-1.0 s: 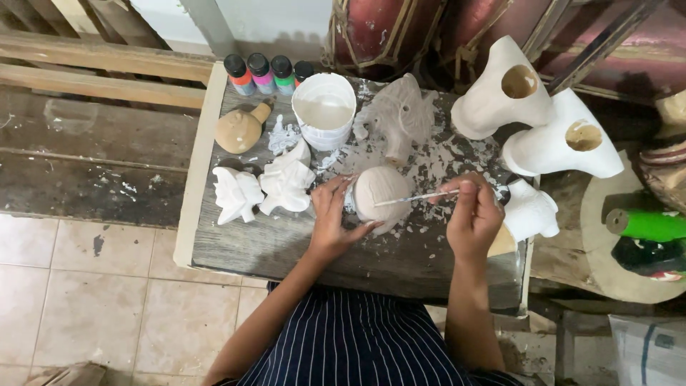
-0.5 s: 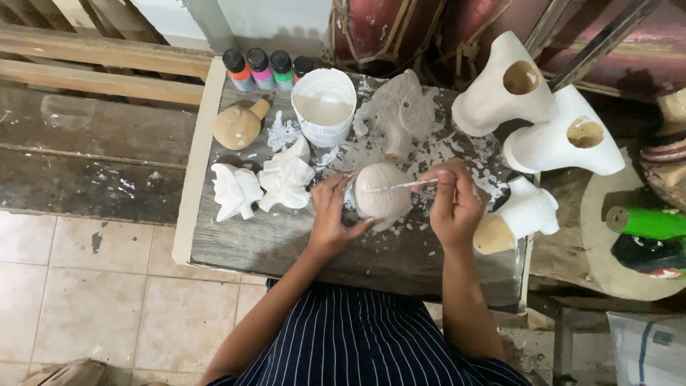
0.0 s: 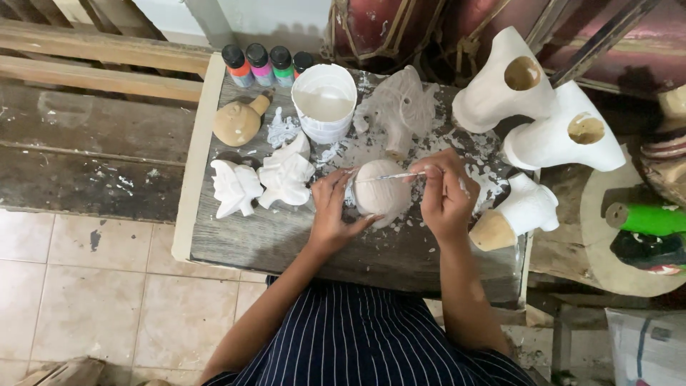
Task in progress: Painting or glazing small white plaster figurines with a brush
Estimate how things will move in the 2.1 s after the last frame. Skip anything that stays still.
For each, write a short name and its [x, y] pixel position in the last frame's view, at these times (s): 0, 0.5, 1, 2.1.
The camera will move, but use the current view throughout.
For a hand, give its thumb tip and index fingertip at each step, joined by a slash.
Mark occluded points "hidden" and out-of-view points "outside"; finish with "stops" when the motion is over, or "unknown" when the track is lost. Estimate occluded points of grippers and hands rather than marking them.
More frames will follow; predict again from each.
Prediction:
thin white paintbrush: [401, 176] [416, 178] [426, 185] [413, 178]
right hand: [434, 162]/[414, 172] [454, 170]/[433, 178] [472, 172]/[448, 182] [454, 164]/[433, 175]

